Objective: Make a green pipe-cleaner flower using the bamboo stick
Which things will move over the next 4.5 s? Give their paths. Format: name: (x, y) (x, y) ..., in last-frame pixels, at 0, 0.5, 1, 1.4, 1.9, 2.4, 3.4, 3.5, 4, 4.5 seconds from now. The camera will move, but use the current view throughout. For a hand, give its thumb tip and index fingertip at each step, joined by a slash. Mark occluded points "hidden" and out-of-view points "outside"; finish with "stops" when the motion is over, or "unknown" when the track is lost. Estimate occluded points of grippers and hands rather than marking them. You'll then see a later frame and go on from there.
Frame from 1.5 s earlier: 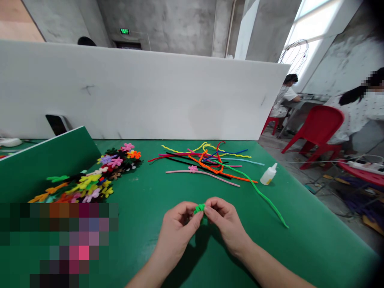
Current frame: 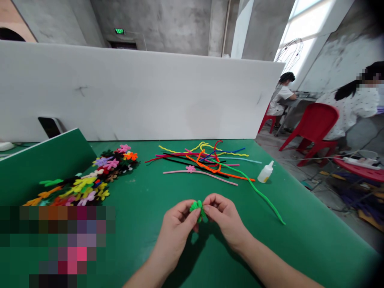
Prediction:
green pipe-cleaner flower: (199, 210) (198, 210) (199, 222) (198, 223) (198, 219) (197, 212) stops
left hand: (203, 210)/(203, 210) (201, 210)/(202, 209) (202, 218)/(203, 222) (202, 217)/(202, 224) (201, 215)/(201, 224) (198, 213)/(201, 217) (199, 215)/(202, 219) (200, 216)/(202, 218) (199, 212)/(201, 215) (200, 212)/(202, 215)
right hand: (202, 206)/(205, 209) (205, 205)/(205, 207) (205, 215)/(199, 216) (206, 216)/(202, 221) (203, 212)/(203, 220) (202, 210)/(197, 206) (200, 211)/(197, 214) stops

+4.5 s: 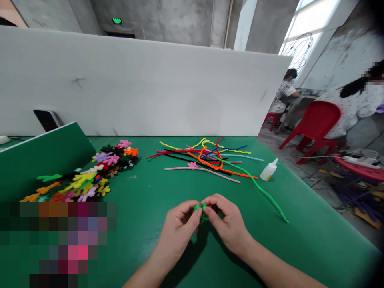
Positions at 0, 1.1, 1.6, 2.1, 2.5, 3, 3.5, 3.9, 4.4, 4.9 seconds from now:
green pipe-cleaner flower: (201, 211) (200, 211) (198, 210) (198, 213) (200, 216) (201, 214) (201, 213) (202, 223) stops
left hand: (204, 210)/(206, 213) (205, 212)/(205, 216) (201, 208)/(201, 209) (201, 207)/(199, 210) (205, 212)/(204, 217) (206, 213)/(205, 221) (203, 210)/(201, 217) (207, 218)/(203, 223) (205, 222)/(204, 231) (200, 226)/(207, 226)
right hand: (206, 209)/(201, 210) (204, 209)/(200, 207) (204, 207)/(207, 220) (204, 209)/(206, 221) (203, 213)/(200, 212) (205, 209)/(202, 212) (208, 203)/(203, 199) (208, 218)/(200, 218) (209, 218)/(209, 226) (209, 217)/(213, 223)

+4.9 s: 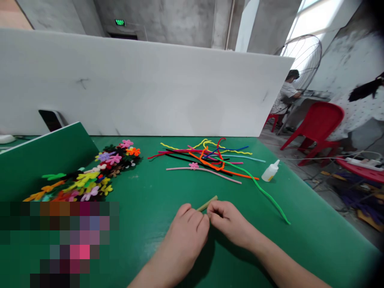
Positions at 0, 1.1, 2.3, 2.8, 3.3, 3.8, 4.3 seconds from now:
green pipe-cleaner flower: (206, 222) (207, 224) (202, 212) (202, 211) (205, 218) (203, 208) (202, 207)
left hand: (202, 226)/(208, 226) (208, 224)/(205, 231) (205, 210)/(204, 215) (204, 208)/(203, 210) (211, 218)/(207, 227) (207, 212)/(207, 210) (205, 208)/(204, 211)
right hand: (211, 217)/(215, 223) (210, 219)/(215, 229) (205, 206)/(213, 220) (208, 201)/(210, 210) (207, 209)/(214, 220) (210, 204)/(211, 212) (208, 207)/(212, 217)

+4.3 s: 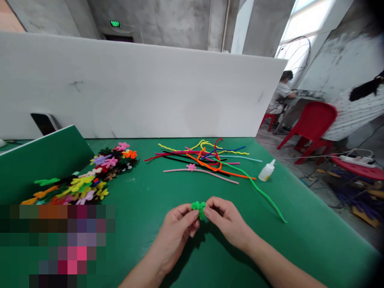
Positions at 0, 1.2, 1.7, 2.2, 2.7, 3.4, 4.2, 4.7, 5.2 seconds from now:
left hand: (202, 210)/(201, 213) (199, 209)/(204, 210) (200, 211)/(205, 207) (202, 217)/(210, 207) (203, 217)/(212, 208) (202, 214)/(208, 214) (202, 218)/(208, 221) stops
right hand: (205, 209)/(209, 219) (207, 211)/(202, 212) (207, 208)/(204, 209) (206, 213)/(204, 217) (205, 209)/(210, 218) (204, 212)/(208, 220) stops

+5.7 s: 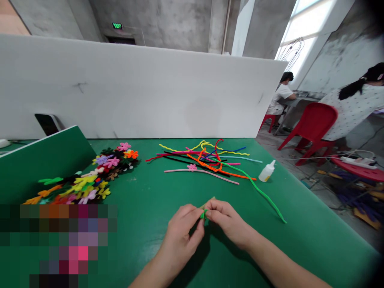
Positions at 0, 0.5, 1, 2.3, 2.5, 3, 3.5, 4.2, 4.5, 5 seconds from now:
green pipe-cleaner flower: (204, 216) (202, 212) (200, 210) (199, 211) (202, 218) (204, 226) (204, 221) (200, 213) (203, 219) (203, 220)
left hand: (204, 221)/(210, 221) (203, 217)/(208, 221) (204, 212)/(204, 217) (202, 210)/(201, 215) (205, 215)/(206, 220) (208, 226)/(207, 233) (205, 215)/(202, 231) (205, 211)/(204, 222) (206, 213)/(201, 229) (207, 217)/(203, 231)
right hand: (206, 212)/(210, 220) (203, 207)/(208, 217) (206, 210)/(210, 219) (209, 205)/(210, 215) (206, 211)/(203, 210) (204, 214)/(205, 224) (205, 212)/(204, 217) (203, 212)/(200, 206) (205, 215)/(203, 216) (207, 215)/(206, 221)

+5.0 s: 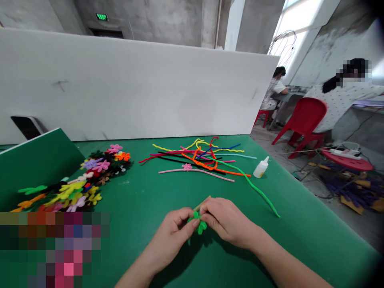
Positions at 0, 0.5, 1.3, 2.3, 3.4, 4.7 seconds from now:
green pipe-cleaner flower: (199, 222) (198, 222) (202, 227) (193, 215) (202, 220) (195, 212)
left hand: (202, 219)/(199, 233) (199, 218)/(198, 233) (200, 229)/(199, 241) (197, 212)/(196, 221) (200, 225)/(202, 234) (197, 210)/(191, 223)
right hand: (202, 217)/(201, 223) (202, 217)/(202, 222) (208, 226)/(211, 231) (199, 214)/(203, 219) (205, 216)/(209, 224) (201, 214)/(201, 216)

